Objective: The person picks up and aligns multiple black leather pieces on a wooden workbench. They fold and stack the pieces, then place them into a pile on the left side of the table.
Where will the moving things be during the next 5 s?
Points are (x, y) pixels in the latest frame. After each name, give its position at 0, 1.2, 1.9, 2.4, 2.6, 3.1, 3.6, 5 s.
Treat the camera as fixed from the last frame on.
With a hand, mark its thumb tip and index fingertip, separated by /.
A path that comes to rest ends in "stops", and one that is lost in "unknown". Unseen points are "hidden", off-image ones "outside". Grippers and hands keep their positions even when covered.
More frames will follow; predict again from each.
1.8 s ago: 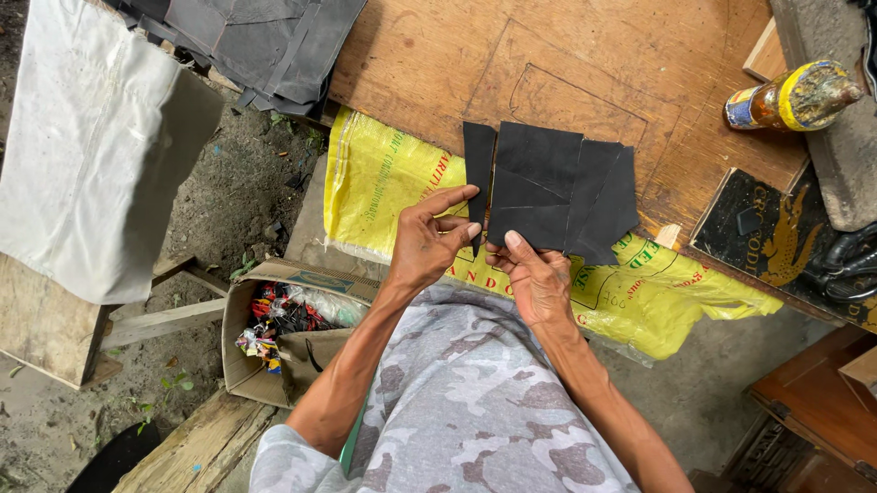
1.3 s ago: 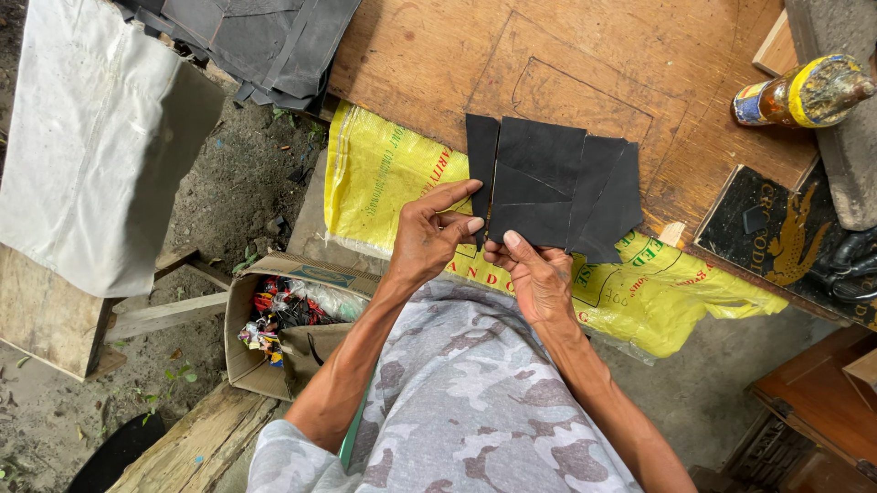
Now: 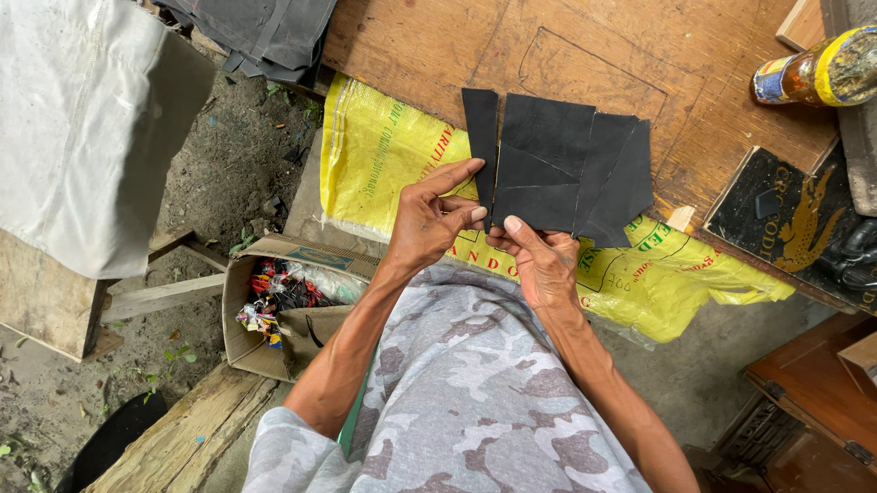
black leather patchwork panel: (573, 167) (576, 165) (577, 166) (574, 164) (573, 164) (573, 164) (570, 164) (571, 193)
left hand: (481, 211)/(478, 162) (486, 212)/(476, 161) (485, 215)/(483, 164) (479, 205)/(473, 161) (480, 206)/(472, 161) (481, 209)/(481, 162) (482, 193)/(475, 163) (492, 195)/(496, 144)
right hand: (515, 224)/(511, 218) (508, 221)/(510, 215) (505, 217)/(512, 207) (505, 214)/(513, 202) (505, 215)/(512, 201) (505, 211)/(518, 196) (506, 205)/(526, 186) (532, 188)/(540, 159)

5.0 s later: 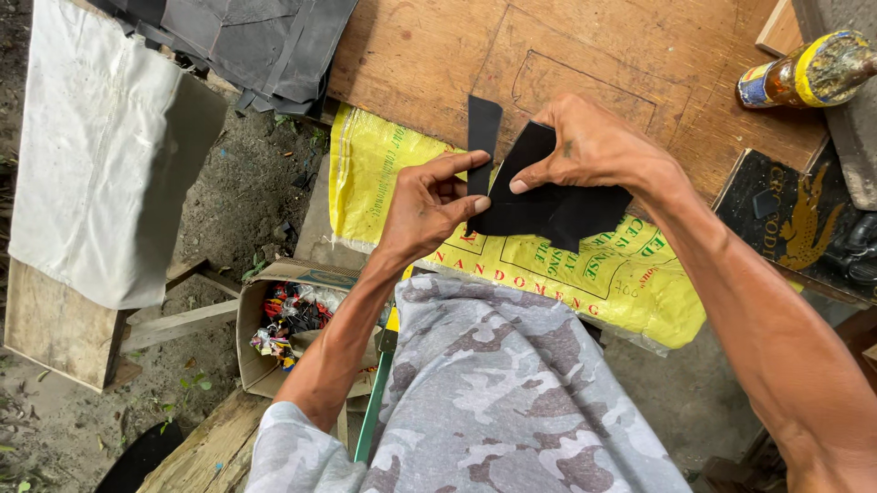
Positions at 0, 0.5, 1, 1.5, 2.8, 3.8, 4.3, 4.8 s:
black leather patchwork panel: (559, 196) (564, 201) (564, 201) (565, 203) (577, 191) stops
tapered black leather piece: (481, 155) (485, 161) (484, 159) (485, 159) (507, 149) (506, 149) (507, 152) (510, 145)
left hand: (484, 202)/(484, 154) (482, 209)/(489, 160) (479, 205)/(489, 157) (486, 204)/(492, 156) (503, 182)/(509, 132) (506, 181)/(514, 128) (509, 174)/(512, 121) (513, 170)/(516, 121)
right hand: (521, 193)/(528, 165) (528, 188)/(555, 161) (529, 186)/(571, 161) (528, 187)/(572, 162) (543, 180)/(546, 132) (539, 176)/(541, 122) (538, 174)/(543, 117) (539, 171)/(544, 115)

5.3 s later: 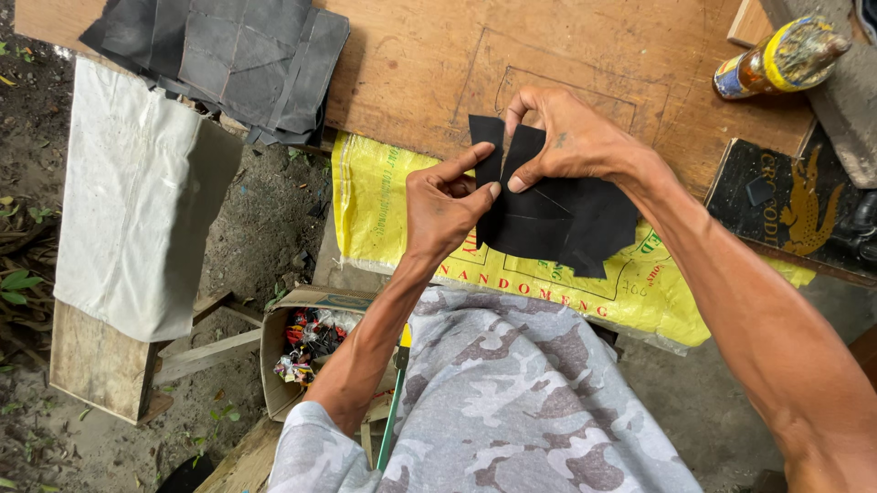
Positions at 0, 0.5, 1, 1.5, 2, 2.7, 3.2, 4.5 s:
left hand: (496, 188)/(488, 145) (488, 185)/(489, 146) (490, 184)/(490, 147) (484, 175)/(484, 128) (488, 169)/(486, 128) (485, 162)/(479, 126) (486, 160)/(478, 127) (487, 145)/(481, 121)
right hand: (514, 188)/(514, 131) (512, 189)/(511, 131) (507, 187)/(507, 133) (505, 171)/(505, 120) (510, 170)/(510, 112) (509, 162)/(513, 115) (508, 160)/(516, 118) (508, 150)/(516, 110)

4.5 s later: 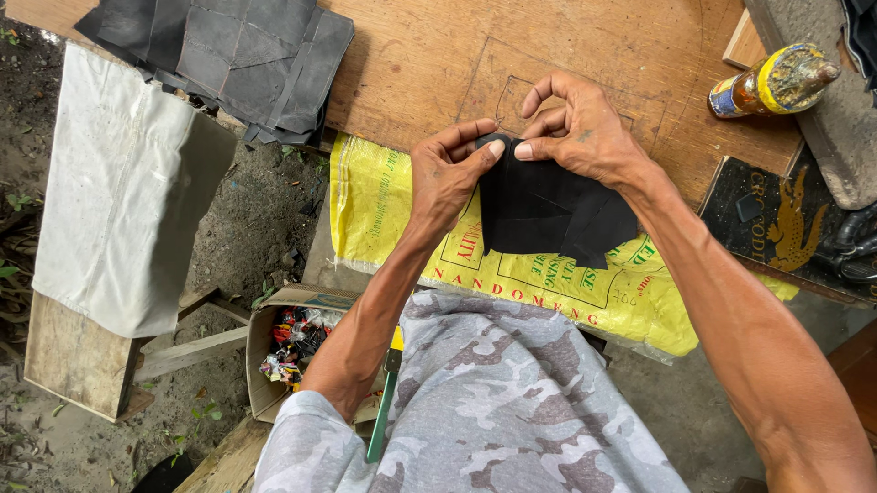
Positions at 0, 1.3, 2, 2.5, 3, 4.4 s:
black leather patchwork panel: (566, 201) (569, 206) (582, 166) (598, 142) (602, 145) (565, 161)
tapered black leather piece: (492, 183) (496, 185) (505, 136) (508, 122) (509, 132) (484, 142)
left hand: (498, 148)/(493, 124) (500, 158)/(490, 122) (511, 115)/(492, 66) (498, 157)/(507, 105) (494, 161)/(507, 104) outside
right hand: (519, 153)/(529, 114) (528, 168)/(530, 119) (533, 110)/(541, 51) (531, 135)/(528, 94) (527, 139)/(526, 92) (516, 123)/(510, 101)

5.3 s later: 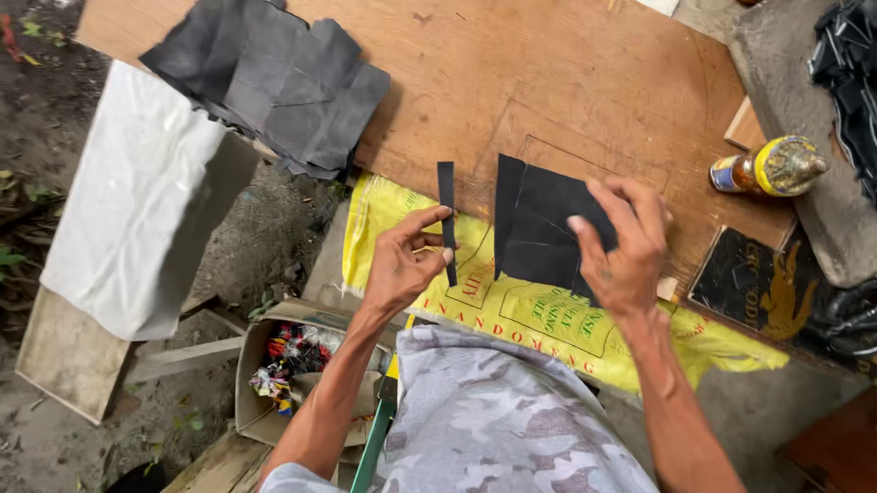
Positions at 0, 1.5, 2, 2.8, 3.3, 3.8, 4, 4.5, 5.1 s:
black leather patchwork panel: (569, 230) (571, 252) stops
tapered black leather piece: (506, 208) (503, 226) stops
narrow black leather strip: (448, 222) (482, 232) (484, 232) (482, 234) stops
left hand: (448, 252)/(446, 216) (476, 289)/(480, 245) (477, 291)/(483, 245) (478, 291)/(481, 247) (480, 292)/(482, 248) (480, 284)/(478, 251) (480, 284)/(478, 251) (480, 285)/(476, 251) (481, 275)/(481, 251)
right hand: (576, 230)/(589, 201) (504, 296)/(501, 292) (501, 295)/(505, 293) (501, 296)/(505, 294) (502, 295)/(503, 294) (503, 293)/(507, 286) (502, 295)/(508, 287) (502, 295)/(508, 285) (499, 292)/(510, 279)

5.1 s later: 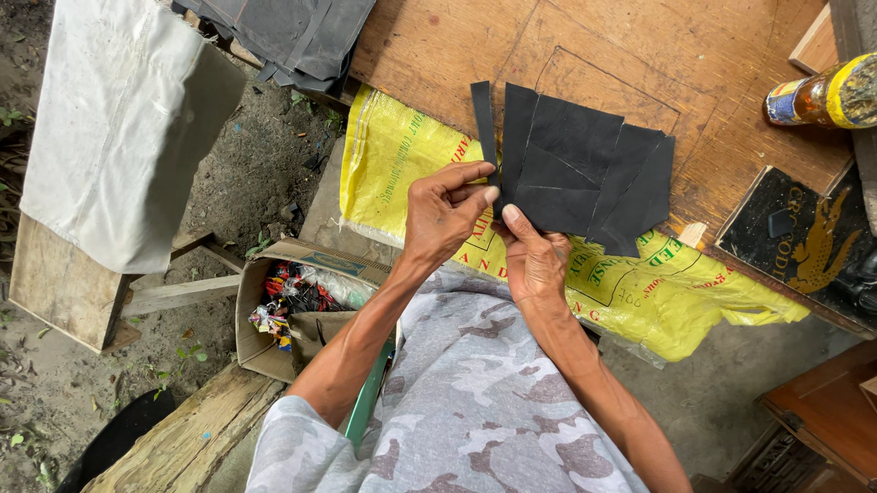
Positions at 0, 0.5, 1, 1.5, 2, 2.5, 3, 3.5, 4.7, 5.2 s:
black leather patchwork panel: (593, 171) (589, 173) (591, 173) (588, 172) (588, 173) (576, 167) (558, 180) stops
tapered black leather piece: (517, 141) (512, 146) (512, 146) (508, 147) (509, 147) (499, 144) (501, 138) (503, 141) (501, 150) (502, 150)
left hand: (491, 192)/(490, 164) (492, 199)/(487, 158) (492, 204)/(489, 159) (491, 203)/(486, 160) (492, 200)/(485, 156) (485, 196)/(481, 149) (479, 190)/(483, 137) (475, 186)/(482, 143) (478, 182)/(487, 148) (480, 182)/(486, 136)
right hand: (511, 212)/(522, 198) (509, 217)/(525, 196) (510, 213)/(528, 191) (508, 215)/(522, 197) (511, 217)/(522, 201) (533, 198)/(543, 170) (508, 138)/(515, 94) (511, 153)/(515, 96) (509, 161)/(515, 105) (511, 162)/(515, 106)

